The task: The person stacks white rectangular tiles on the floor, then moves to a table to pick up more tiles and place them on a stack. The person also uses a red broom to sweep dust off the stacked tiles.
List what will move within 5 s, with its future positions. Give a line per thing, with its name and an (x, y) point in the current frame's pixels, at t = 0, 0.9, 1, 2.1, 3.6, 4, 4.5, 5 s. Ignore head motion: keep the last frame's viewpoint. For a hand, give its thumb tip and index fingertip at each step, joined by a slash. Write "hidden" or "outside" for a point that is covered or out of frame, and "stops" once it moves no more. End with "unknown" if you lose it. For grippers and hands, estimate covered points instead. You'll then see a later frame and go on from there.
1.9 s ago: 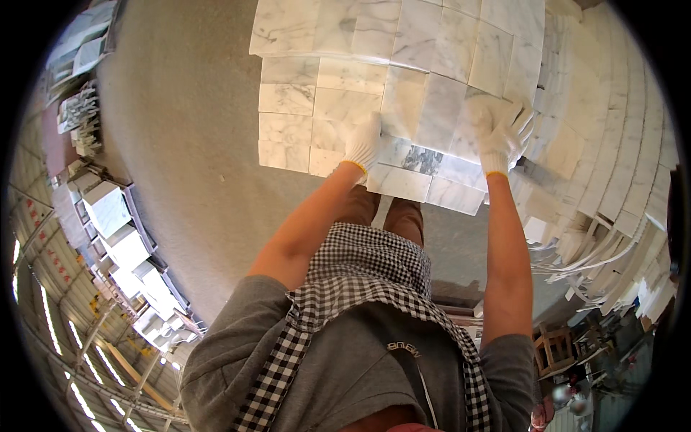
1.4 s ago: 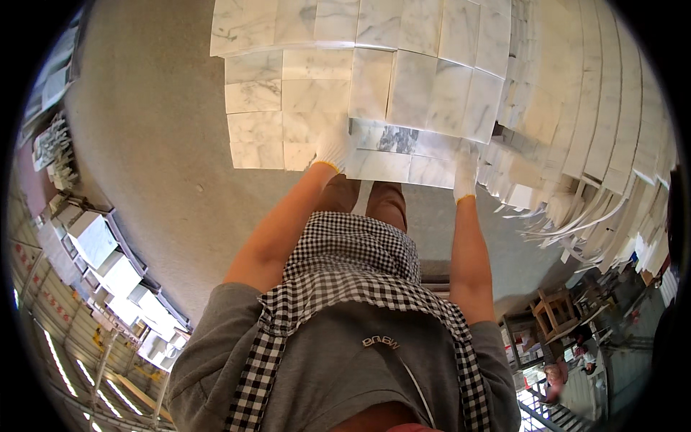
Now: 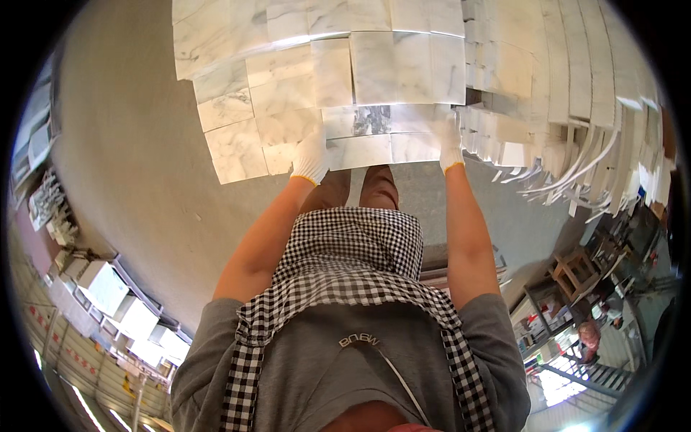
left hand: (337, 148)/(322, 136) (335, 182)/(309, 159) (338, 189)/(312, 168) (531, 232)/(530, 217) (595, 252)/(596, 243) (597, 219)/(596, 215) (606, 220)/(604, 219) (625, 218)/(624, 212)
right hand: (433, 114)/(437, 112) (444, 183)/(435, 184) (444, 198)/(438, 196) (469, 280)/(468, 276) (537, 277)/(535, 274) (559, 265)/(557, 264) (591, 255)/(591, 253) (590, 253)/(588, 252)

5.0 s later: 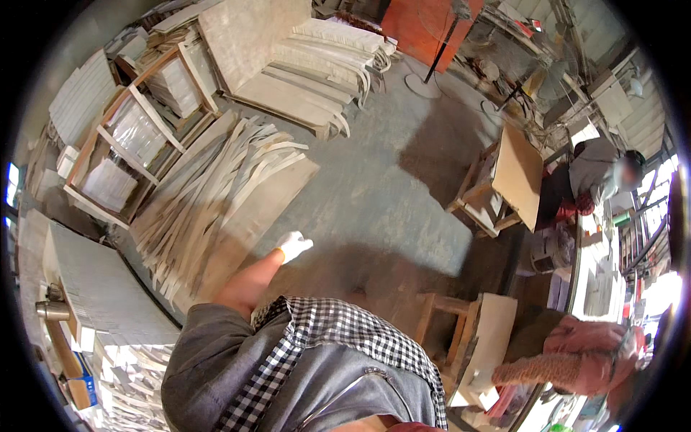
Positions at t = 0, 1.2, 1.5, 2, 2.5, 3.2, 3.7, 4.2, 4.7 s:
left hand: (314, 244)/(304, 242) (352, 114)/(342, 121) (358, 105)/(349, 112) (352, 95)/(346, 105) (351, 61)/(349, 68) (361, 69)/(346, 75) (359, 70)/(346, 76) (354, 71)/(351, 79) (354, 66)/(356, 76)
right hand: (400, 339)/(400, 336) (435, 185)/(434, 186) (437, 150)/(436, 151) (411, 88)/(408, 88) (395, 69)/(396, 73) (365, 61)/(365, 53) (367, 62)/(366, 57) (363, 64)/(362, 65) (361, 68)/(358, 69)

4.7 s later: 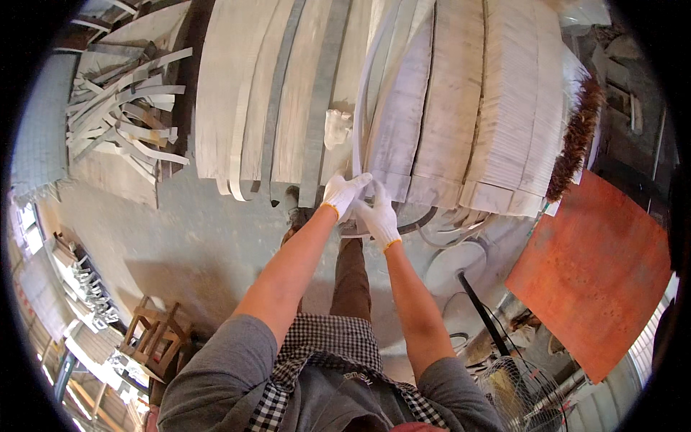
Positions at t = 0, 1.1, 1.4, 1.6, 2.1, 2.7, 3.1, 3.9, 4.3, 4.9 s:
bunch of long white strips: (373, 92) (271, 62) (219, 81) (226, 92) (227, 109) stops
small stack of white marble tiles: (391, 187) (391, 187) (391, 187) (391, 187) (391, 187) (391, 187) (379, 184) (379, 188) stops
left hand: (369, 174)/(353, 181) (227, 136)/(209, 132) (206, 135)/(195, 136) (208, 151)/(187, 144) (243, 170)/(217, 161) (369, 179)/(350, 176) (369, 175)/(361, 173) (367, 184)/(357, 173) (362, 185)/(354, 174) (353, 186)/(355, 184)
right hand: (358, 201)/(370, 185) (330, 224)/(336, 218) (349, 238)/(357, 232) (351, 234)/(359, 226) (361, 229)/(367, 224) (389, 200)/(379, 195) (395, 188)/(379, 185) (398, 193)/(384, 187) (395, 197)/(384, 195) (381, 197)/(379, 192)

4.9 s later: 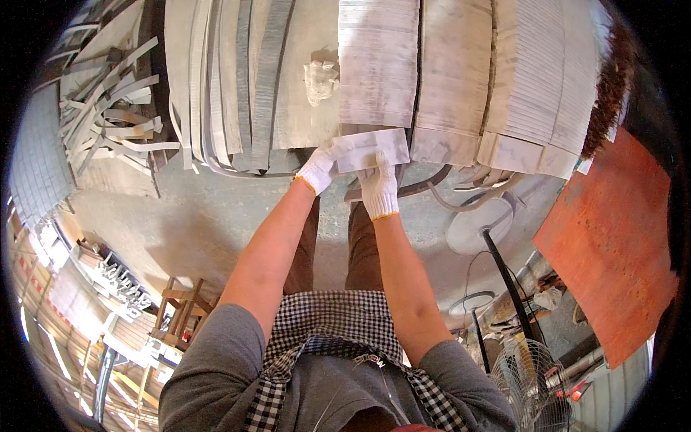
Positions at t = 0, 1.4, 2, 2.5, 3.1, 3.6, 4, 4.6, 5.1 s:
small stack of white marble tiles: (370, 149) (242, 73) (249, 81) (251, 95) (237, 151) (245, 127) (252, 133) stops
left hand: (345, 145)/(350, 142) (303, 199)/(318, 197) (305, 196)/(319, 194) (301, 195)/(316, 192) (241, 150)/(260, 138) (248, 130)/(259, 122) (255, 135)/(266, 132) (297, 161)/(284, 159) (349, 134)/(321, 102)
right hand: (380, 155)/(379, 148) (266, 79)/(250, 45) (274, 87)/(255, 53) (266, 104)/(268, 65) (253, 156)/(258, 133) (313, 170)/(326, 154) (324, 175)/(335, 161) (376, 128)/(387, 92) (388, 142)/(403, 110)

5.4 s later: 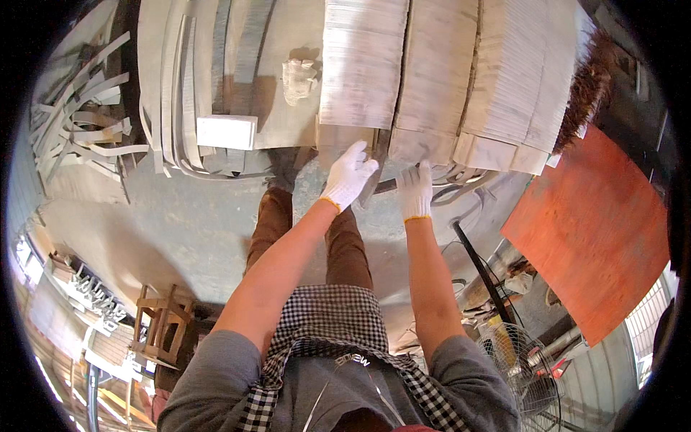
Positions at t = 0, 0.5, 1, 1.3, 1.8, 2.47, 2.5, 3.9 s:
small stack of white marble tiles: (421, 148) (416, 145) (418, 148) (417, 148) (420, 146) (375, 148) (361, 138) (237, 32)
left hand: (373, 163)/(360, 143) (373, 190)/(362, 176) (367, 193)/(356, 183) (363, 195)/(355, 188) (351, 200)/(345, 189) (315, 233)/(312, 225) (314, 233)/(311, 225) (293, 204)/(301, 203)
right hand: (426, 163)/(419, 159) (431, 150)/(416, 143) (431, 152)/(415, 142) (429, 151)/(417, 144) (427, 151)/(422, 142) (382, 160)/(383, 143) (364, 147)/(369, 130) (239, 48)/(224, 7)

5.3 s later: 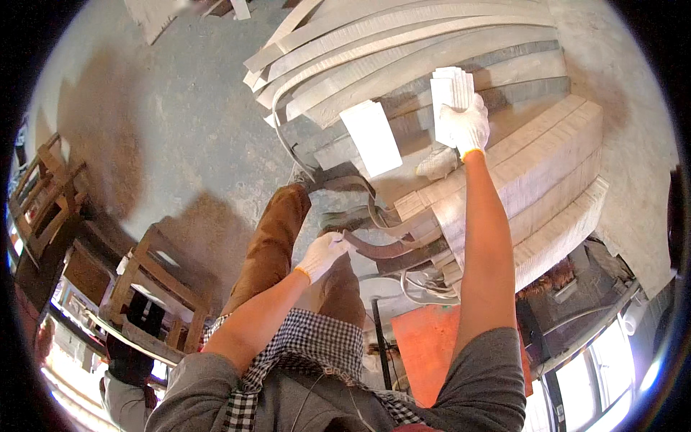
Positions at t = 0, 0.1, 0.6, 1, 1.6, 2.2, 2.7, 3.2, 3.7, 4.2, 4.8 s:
small stack of white marble tiles: (371, 138) (371, 138) (371, 138) hidden hidden (360, 134) (363, 134) (352, 164) (308, 300) (230, 353) hidden
small stack of white marble tiles: (452, 102) (452, 106) (380, 155) (371, 152) (367, 143) (350, 144) (348, 147) (340, 173) (294, 316) (230, 343) (30, 292)
left hand: (346, 245)/(338, 238) (346, 246)/(339, 238) (344, 247)/(337, 239) (342, 243)/(338, 240) (305, 135)/(311, 142) (356, 90)/(356, 106) (365, 93)/(351, 103) (338, 124)/(344, 136) (264, 284)/(298, 279) (158, 332)/(216, 333) unknown
right hand: (442, 108)/(473, 96) (442, 115)/(472, 104) (382, 168)/(398, 133) (377, 161)/(384, 127) (377, 155)/(389, 133) (364, 164)/(373, 151) (396, 159)/(373, 139) (387, 171)/(362, 159) (345, 276)/(337, 265) (289, 307)/(267, 288) (36, 308)/(33, 261)

